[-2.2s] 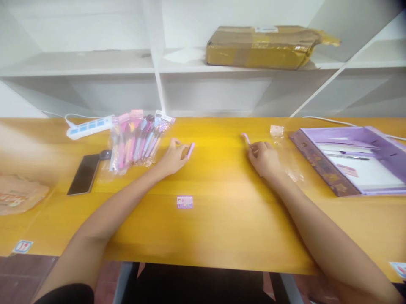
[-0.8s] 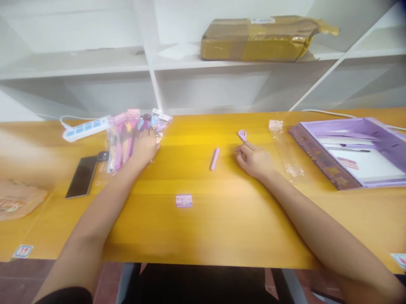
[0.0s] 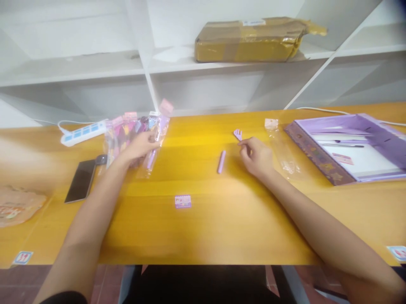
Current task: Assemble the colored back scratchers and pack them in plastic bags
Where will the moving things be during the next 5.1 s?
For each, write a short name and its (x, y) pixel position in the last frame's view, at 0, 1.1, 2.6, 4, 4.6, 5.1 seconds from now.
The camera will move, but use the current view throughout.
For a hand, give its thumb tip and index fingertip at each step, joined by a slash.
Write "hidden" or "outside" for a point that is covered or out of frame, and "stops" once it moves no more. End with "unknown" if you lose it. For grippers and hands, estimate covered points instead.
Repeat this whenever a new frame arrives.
purple claw back scratcher with metal shaft: (158, 139) (208, 199) (208, 196) (197, 182) (248, 148) (226, 184)
purple handle grip: (151, 160) (175, 226) (176, 223) (165, 209) (222, 175) (210, 196)
clear plastic bag: (156, 144) (199, 207) (196, 208) (188, 188) (260, 124) (291, 124)
pink label card: (166, 107) (216, 172) (219, 172) (187, 198) stops
left hand: (159, 145)/(160, 143) (216, 195)/(218, 180) (215, 192)/(215, 175) (199, 163)/(199, 161) (216, 198)/(214, 204) (219, 206)/(216, 207)
right hand: (239, 147)/(237, 146) (217, 176)/(217, 169) (215, 175)/(222, 167) (196, 186)/(192, 179) (290, 84)/(275, 93) unknown

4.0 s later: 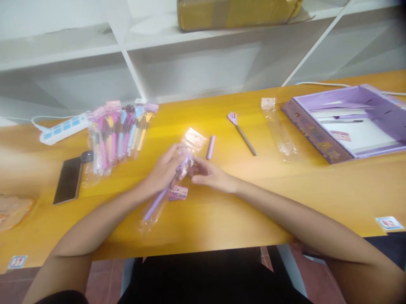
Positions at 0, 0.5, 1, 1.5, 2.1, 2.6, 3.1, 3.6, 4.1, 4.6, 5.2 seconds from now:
purple claw back scratcher with metal shaft: (175, 179) (238, 132) (213, 176) (207, 169) (213, 168) (197, 154) (192, 164) (193, 177) (201, 163) stops
purple handle grip: (155, 204) (214, 164) (202, 187) (193, 191) (194, 185) (183, 170) (178, 168) (173, 166) (175, 162) (177, 157) (172, 156)
clear plastic bag: (171, 184) (251, 99) (287, 100) (304, 100) (282, 123) (278, 124) stops
left hand: (188, 153)/(189, 151) (208, 189)/(207, 194) (211, 196)/(209, 197) (203, 180)/(210, 187) (203, 179)/(211, 179) (191, 177)/(187, 175) (172, 158)/(169, 169) (171, 150)/(163, 164) (172, 153)/(172, 164) (172, 143)/(167, 157) (169, 140)/(162, 154)
right hand: (187, 178)/(183, 170) (289, 38)/(269, 56) unknown

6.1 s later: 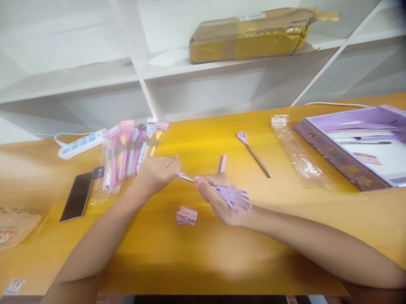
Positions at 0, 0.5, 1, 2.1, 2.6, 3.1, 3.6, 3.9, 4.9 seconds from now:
purple claw back scratcher with metal shaft: (214, 187) (217, 188) (274, 168) (262, 150) stops
purple handle grip: (180, 174) (178, 170) (131, 140) (230, 181) stops
yellow claw back scratcher with metal shaft: (156, 142) (156, 142) (156, 142) (156, 142) (156, 142) (159, 144) (163, 152) (170, 156) (184, 224)
yellow handle grip: (152, 152) (152, 152) (152, 152) (152, 152) (152, 152) (158, 160) (160, 174) (164, 177) (169, 289)
clear plastic bag: (155, 145) (155, 145) (155, 145) (155, 145) (155, 145) (159, 150) (161, 163) (167, 166) (180, 247)
purple label card: (162, 127) (162, 127) (162, 127) (162, 127) (162, 127) (164, 126) (167, 133) (177, 135) (205, 180)
left hand: (177, 157)/(171, 172) (173, 157)/(167, 169) (140, 136)/(130, 151) (184, 172)/(188, 167) (154, 152)/(157, 147) (160, 155)/(156, 151) (166, 161)/(161, 158) (169, 159)/(162, 156) (197, 217)/(198, 203)
right hand: (194, 175)/(211, 195) (196, 177)/(214, 196) (255, 146)/(269, 175) (259, 146)/(263, 146) (252, 144)/(261, 146) (252, 139)/(260, 143) (238, 143)/(244, 148) (226, 174)/(234, 182) (220, 197)/(219, 178)

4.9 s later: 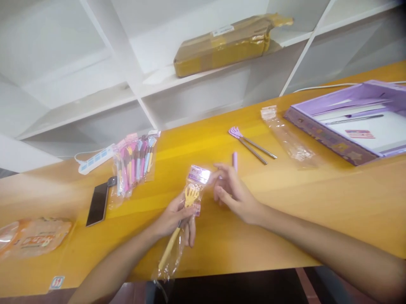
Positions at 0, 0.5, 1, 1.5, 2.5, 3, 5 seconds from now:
yellow claw back scratcher with metal shaft: (185, 213) (192, 222) (194, 222) (195, 220) (192, 239) (189, 225) (210, 187)
yellow handle grip: (170, 246) (174, 245) (174, 245) (176, 240) (164, 243) (166, 243) (200, 207)
clear plastic bag: (181, 226) (185, 234) (186, 235) (188, 228) (195, 242) (190, 228) hidden
purple label card: (199, 175) (206, 187) (210, 190) (211, 188) (210, 185) (189, 206) (189, 206)
left hand: (197, 207)/(199, 197) (204, 228)/(208, 212) (207, 229)/(208, 214) (206, 226)/(205, 214) (203, 264)/(222, 264) (203, 231)/(210, 238) (202, 212)/(201, 223)
right hand: (214, 187)/(211, 171) (211, 196)/(208, 187) (215, 188)/(210, 183) (219, 185)/(216, 184) (214, 179)/(216, 185) (209, 212)/(204, 208) unknown

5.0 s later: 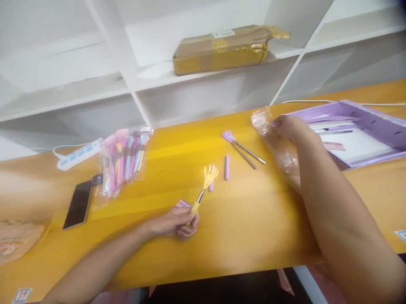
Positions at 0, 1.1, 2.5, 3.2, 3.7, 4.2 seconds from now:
yellow claw back scratcher with metal shaft: (204, 189) (189, 186) (193, 238) (192, 259) (196, 271) (194, 255)
yellow handle grip: (193, 211) (186, 209) hidden (176, 219) (178, 224) (173, 215)
left hand: (195, 215)/(192, 226) (188, 219)/(184, 222) (181, 194)/(170, 205) (188, 203)/(174, 212) (190, 208)/(174, 214) (181, 197)/(172, 208)

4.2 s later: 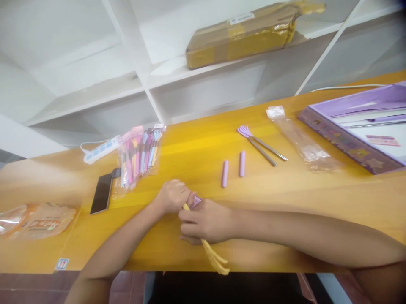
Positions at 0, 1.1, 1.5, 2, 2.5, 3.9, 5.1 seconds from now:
purple handle grip: (242, 164) (242, 164) (242, 164) (242, 164) (242, 164) (238, 166) (220, 160)
purple handle grip: (225, 174) (225, 174) (225, 174) (225, 174) (225, 174) (226, 166) (217, 162)
yellow claw back scratcher with metal shaft: (206, 246) (205, 183) (210, 188) (252, 176) (280, 116) (254, 144) (254, 144)
yellow handle grip: (186, 208) (184, 180) (187, 182) (155, 169) (200, 157) (222, 166) (204, 162)
left hand: (193, 191)/(184, 201) (183, 174)/(178, 181) (185, 174)/(181, 180) (157, 166)/(158, 170) (193, 169)/(199, 158) (221, 183)/(228, 177) (154, 147)/(151, 143)
right hand: (183, 229)/(189, 226) (184, 179)/(199, 188) (189, 182)/(205, 193) (238, 168)/(259, 181) (276, 119)/(289, 123) (236, 166)/(238, 168) (229, 165)/(223, 161)

